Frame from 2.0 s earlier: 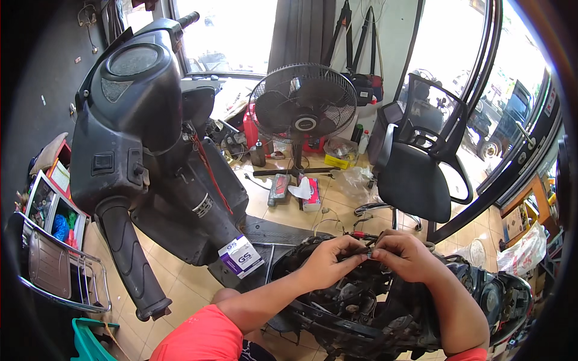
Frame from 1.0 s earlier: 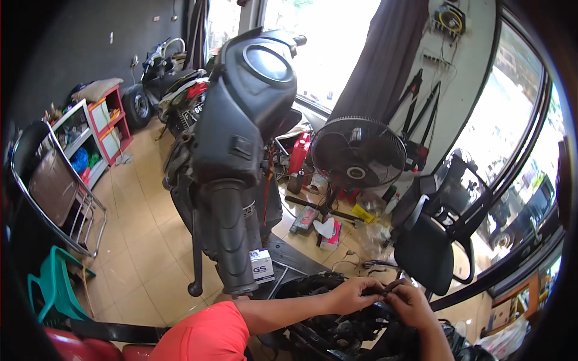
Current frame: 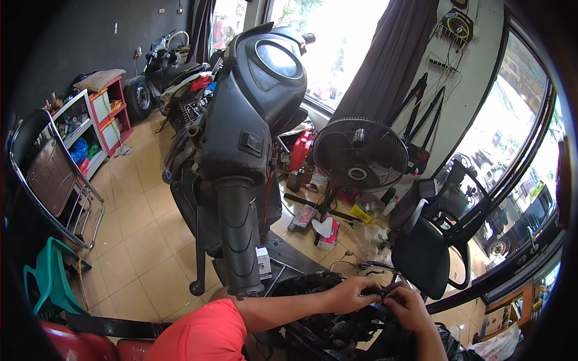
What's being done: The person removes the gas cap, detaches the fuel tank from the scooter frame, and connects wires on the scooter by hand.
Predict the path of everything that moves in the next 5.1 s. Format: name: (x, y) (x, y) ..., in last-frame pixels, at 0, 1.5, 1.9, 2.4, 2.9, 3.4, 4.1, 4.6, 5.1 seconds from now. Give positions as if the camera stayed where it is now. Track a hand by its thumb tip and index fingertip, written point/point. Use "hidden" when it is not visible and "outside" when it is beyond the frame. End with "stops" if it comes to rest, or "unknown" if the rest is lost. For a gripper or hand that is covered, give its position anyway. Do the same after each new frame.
yellow wire lead with black sleeve: hidden hidden hidden (372, 298) (370, 302) (372, 300) (378, 293) (374, 296) (370, 280)
left hand: (378, 299)/(380, 294) (376, 297)/(378, 293) (373, 296)/(374, 293) (374, 296)/(374, 294) (374, 298)/(374, 295) (374, 297)/(374, 294) (374, 296)/(374, 294) (374, 294)/(374, 290) (371, 280)/(372, 279)
right hand: (385, 302)/(387, 301) (389, 299)/(392, 296) (388, 297)/(390, 294) (394, 296)/(395, 293) (391, 298)/(393, 300) (388, 297)/(392, 297) (390, 297)/(391, 298) (401, 291)/(401, 293) (396, 292)/(396, 281)

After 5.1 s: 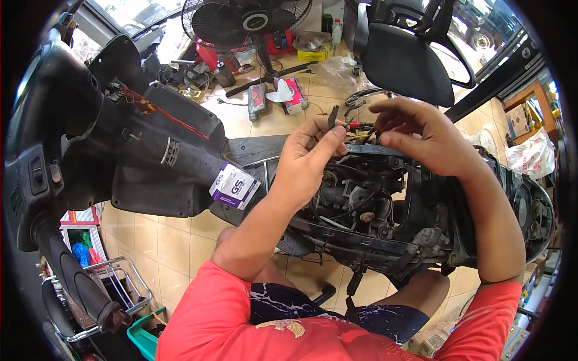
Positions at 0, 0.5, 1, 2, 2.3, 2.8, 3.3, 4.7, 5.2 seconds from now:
black wiring harness with red connector: (359, 125) (385, 127) (360, 125) (352, 124) (352, 124) (352, 124) (355, 140) stops
yellow wire lead with black sleeve: (338, 131) (371, 140) (354, 139) (324, 160) hidden hidden hidden hidden hidden
left hand: (338, 131)/(340, 128) (364, 140)/(365, 136) (335, 128)/(342, 127) (318, 121)/(325, 129) (365, 213)/(361, 181) (308, 148)/(299, 142) (348, 151)/(349, 131) (346, 137)/(357, 138) (352, 139)/(359, 142)
right hand: (386, 132)/(378, 112) (390, 134)/(394, 139) (392, 124)/(385, 121) (397, 97)/(390, 85) (406, 74)/(400, 68) (399, 85)/(396, 78) (384, 136)/(375, 112) (358, 144)/(360, 131) (360, 147)/(364, 132)

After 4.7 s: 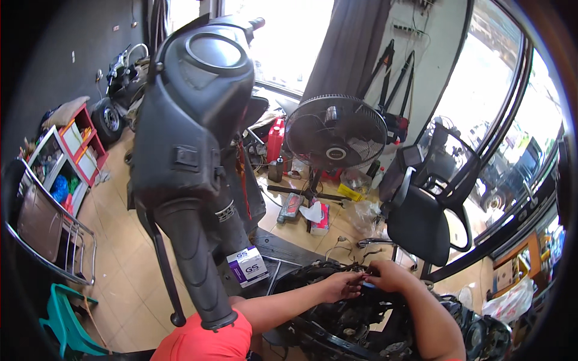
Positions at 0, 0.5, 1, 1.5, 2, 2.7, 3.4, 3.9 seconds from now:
right hand: (367, 280)/(371, 271) (367, 282)/(373, 273) (367, 279)/(373, 272) (368, 277)/(373, 272) (368, 278)/(375, 273) (367, 277)/(375, 273) (374, 254)/(381, 252) (367, 282)/(376, 276)

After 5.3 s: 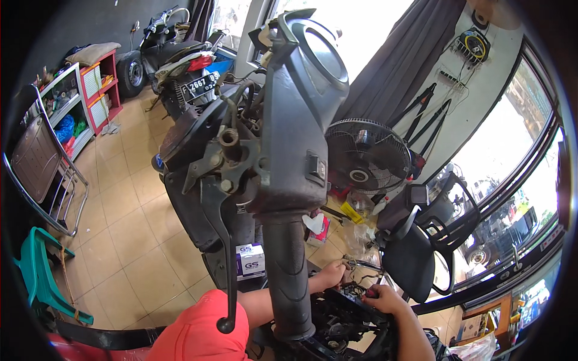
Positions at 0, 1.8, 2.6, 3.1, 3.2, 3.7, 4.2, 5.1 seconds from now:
black wiring harness with red connector: (367, 292) (364, 293) (364, 289) (361, 292) (362, 292) (360, 291) (354, 287) (351, 288)
left hand: (343, 267)/(349, 269) (352, 268)/(354, 278) (339, 271)/(337, 265) (345, 276)/(347, 256) (346, 273)/(345, 255) (344, 284)/(350, 267) (345, 294)/(353, 278) (347, 278)/(348, 281)
right hand: (364, 301)/(370, 296) (361, 301)/(368, 297) (361, 297)/(370, 293) (378, 274)/(375, 280) (379, 273)/(376, 280) (368, 283)/(375, 276) (358, 293)/(362, 286) (355, 295)/(359, 290)

